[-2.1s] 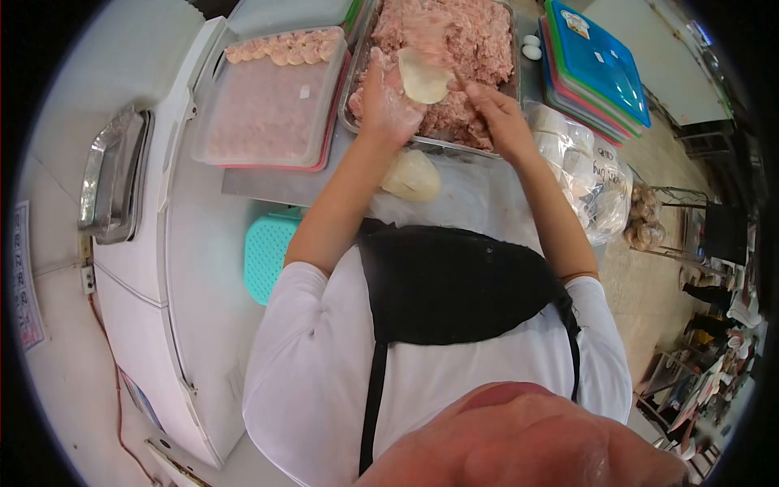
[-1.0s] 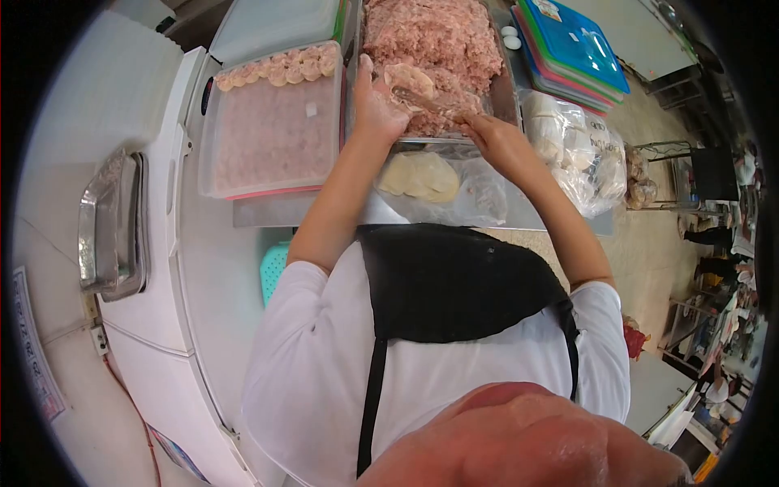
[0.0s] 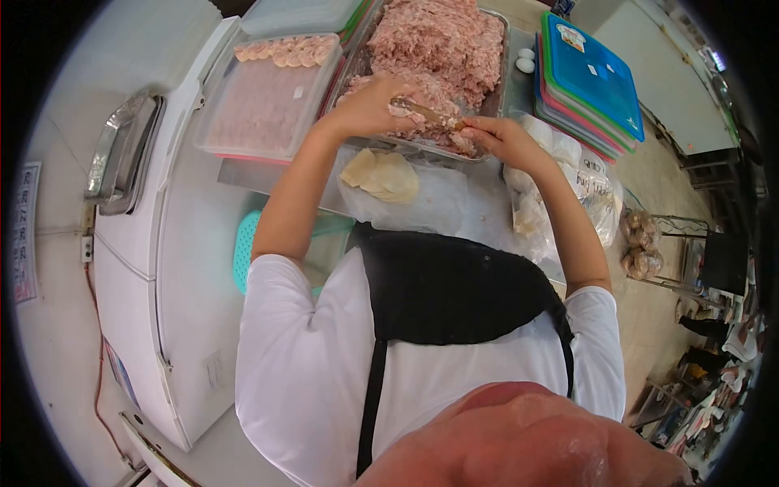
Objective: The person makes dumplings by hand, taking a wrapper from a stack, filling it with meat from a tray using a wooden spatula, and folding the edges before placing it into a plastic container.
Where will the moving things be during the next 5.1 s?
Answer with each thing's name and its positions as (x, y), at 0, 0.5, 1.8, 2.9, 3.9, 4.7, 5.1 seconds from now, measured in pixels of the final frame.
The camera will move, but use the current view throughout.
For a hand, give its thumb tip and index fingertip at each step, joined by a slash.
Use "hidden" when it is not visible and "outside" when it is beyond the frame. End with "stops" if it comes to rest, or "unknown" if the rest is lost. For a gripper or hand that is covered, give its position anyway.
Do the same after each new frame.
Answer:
wooden-handled spatula: (431, 114) (465, 120) (267, 94) (444, 136) (458, 145) (425, 92) (413, 94)
round dumpling wrapper: (404, 101) (389, 92) (255, 96) (269, 49) (269, 61) stops
round dumpling wrapper: hidden hidden hidden hidden (377, 154) (365, 83) (359, 81)
left hand: (413, 121)/(415, 99) (402, 114)/(396, 76) (256, 113)/(261, 94) (277, 62)/(270, 36) (369, 137)/(375, 136) (363, 74)/(378, 67) (337, 57)/(376, 55)
right hand: (466, 133)/(460, 126) (493, 136)/(491, 130) (287, 114)/(293, 102) (461, 160)/(466, 174) (483, 145)/(490, 148) (429, 96)/(425, 110) (432, 121)/(440, 108)

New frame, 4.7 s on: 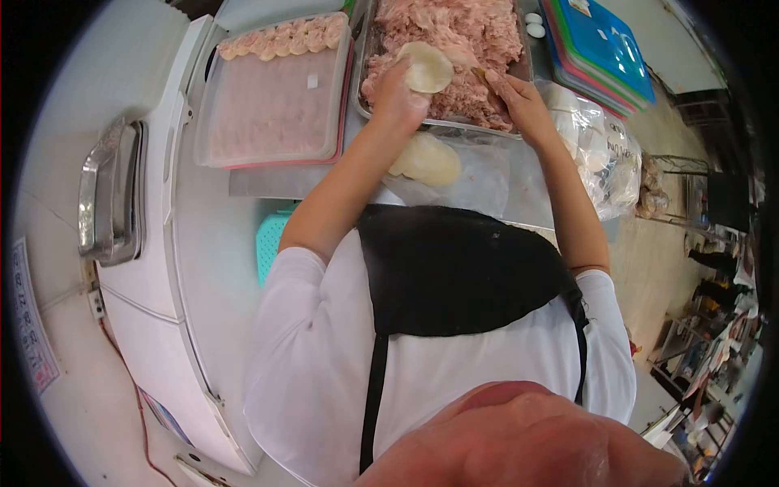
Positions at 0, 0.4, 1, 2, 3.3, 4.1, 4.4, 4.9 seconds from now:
wooden-handled spatula: (477, 73) (465, 75) (504, 69) (510, 89) (483, 87) (521, 103) (504, 122) (505, 107)
round dumpling wrapper: (426, 68) (412, 66) (433, 57) (448, 72) (252, 67) (252, 56) stops
left hand: (404, 56)/(415, 45) (363, 37)/(402, 32) (441, 42)/(428, 21) (470, 93)/(452, 64) (260, 77)/(250, 65) (309, 84)/(299, 50) (404, 166)/(403, 148) (437, 158)/(432, 140)
right hand: (485, 78)/(476, 91) (493, 104)/(495, 90) (524, 85)/(515, 83) (529, 97)/(524, 85) (490, 104)/(487, 98) (545, 102)/(555, 107) (532, 119)/(538, 120) (531, 104)/(540, 108)

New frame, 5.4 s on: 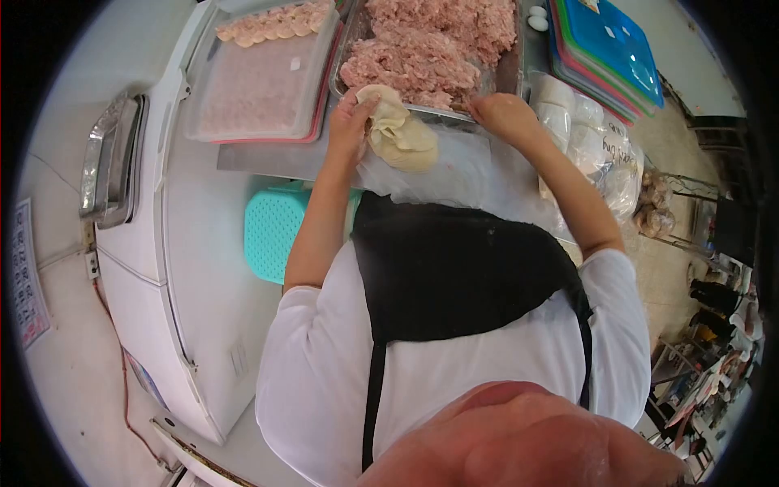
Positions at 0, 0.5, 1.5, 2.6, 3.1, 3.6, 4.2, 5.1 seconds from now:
wooden-handled spatula: (465, 105) (477, 54) (416, 68) (471, 51) (461, 67) (469, 59) (314, 57) (431, 93)
round dumpling wrapper: (382, 107) (403, 57) (394, 46) (405, 39) (415, 60) (378, 51) (275, 70) (231, 39)
left hand: (370, 95)/(377, 87) (385, 51)/(394, 42) (366, 37)/(376, 30) (419, 48)/(402, 18) (438, 75)/(429, 52) (406, 68)/(404, 23) (285, 88)/(282, 61) (234, 45)/(218, 29)
right hand: (468, 109)/(482, 110) (483, 64)/(478, 82) (448, 94)/(447, 81) (506, 69)/(496, 82) (496, 81)/(485, 68) (512, 92)/(501, 83) (351, 80)/(352, 61) (440, 141)/(444, 134)

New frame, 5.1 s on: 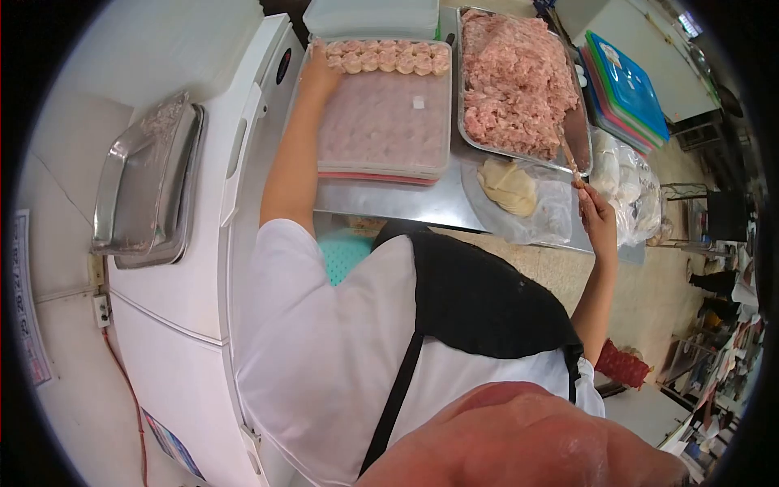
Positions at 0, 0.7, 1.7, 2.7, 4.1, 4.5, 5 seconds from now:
wooden-handled spatula: (568, 153) (564, 158) (567, 144) (552, 125) (549, 127) (575, 143) (562, 116)
round dumpling wrapper: hidden (523, 183) (529, 153) (500, 98) (524, 124) (567, 138) (506, 113)
left hand: (338, 67)/(317, 45) (514, 177)/(512, 167) (515, 141)/(509, 133) (466, 69)/(490, 73) (540, 140)/(519, 122) (580, 155)/(567, 119) (521, 133)/(512, 94)
right hand: (581, 191)/(574, 185) (580, 169)/(582, 167) (581, 148)/(581, 146) (578, 144)/(573, 132) (571, 145)/(564, 134) (605, 164)/(593, 152) (599, 145)/(588, 128)

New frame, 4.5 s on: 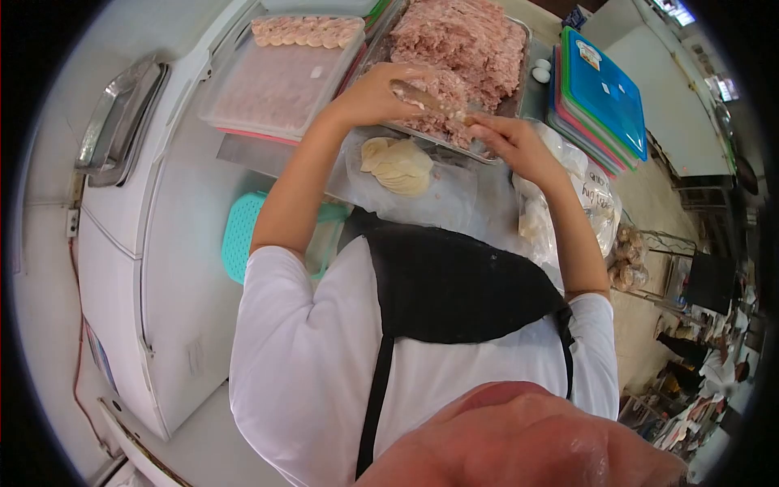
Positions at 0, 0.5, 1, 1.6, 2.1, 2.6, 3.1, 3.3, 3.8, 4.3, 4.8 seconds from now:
wooden-handled spatula: (433, 105) (389, 66) (389, 87) (408, 99) (467, 117) (483, 137) (479, 133) (483, 145) (484, 143) (465, 143) (438, 132)
round dumpling wrapper: (411, 95) (337, 72) (238, 61) (251, 35) stops
round dumpling wrapper: hidden hidden hidden hidden hidden hidden hidden hidden hidden (403, 162) (395, 138)
left hand: (426, 113)/(430, 78) (352, 90)/(356, 54) (244, 70)/(240, 54) (254, 35)/(256, 21) (263, 38)/(260, 17) (437, 178)/(443, 176) (437, 131)/(434, 122) (426, 118)/(419, 112) (409, 131)/(406, 114) (395, 156)/(399, 147) (392, 128)/(397, 132)
right hand: (477, 132)/(469, 120) (432, 94)/(431, 79) (396, 108)/(404, 101) (414, 129)/(423, 128) (496, 133)/(505, 135) (513, 139)/(519, 140) (505, 143)/(508, 143) (509, 152)/(513, 152) (515, 147)/(519, 150) (473, 148)/(479, 151) (443, 132)/(455, 141)

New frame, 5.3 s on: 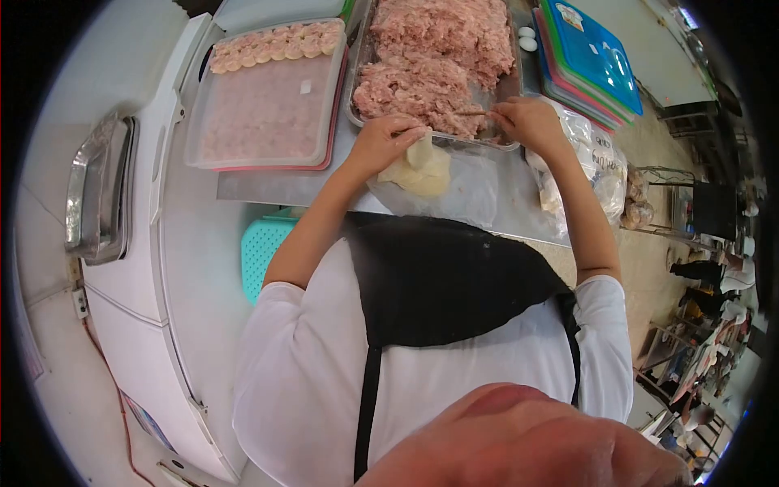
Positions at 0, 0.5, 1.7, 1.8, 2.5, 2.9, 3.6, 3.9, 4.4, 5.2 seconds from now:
wooden-handled spatula: (472, 113) (490, 109) (464, 81) (463, 73) (452, 110) (441, 96) (460, 101) (514, 86) (476, 85) (459, 92)
round dumpling wrapper: (420, 150) (436, 153) (401, 90) (403, 93) (435, 90) (413, 88) (432, 84) (440, 70) (443, 82) (414, 89)
left hand: (421, 133)/(419, 130) (431, 130)/(435, 136) (394, 72)/(405, 65) (408, 80)/(412, 75) (386, 63)/(421, 55) (390, 64)/(406, 62) (387, 59)/(417, 56) (460, 81)/(434, 48) (456, 98)/(445, 77) (439, 116)/(430, 79)
right hand: (492, 117)/(499, 114) (501, 117)/(498, 120) (480, 110)/(479, 126) (483, 102)/(479, 121) (467, 142)/(465, 133) (475, 117)/(477, 109) (506, 121)/(504, 115) (534, 99)/(524, 101) (520, 102)/(513, 92) (517, 119)/(515, 103)

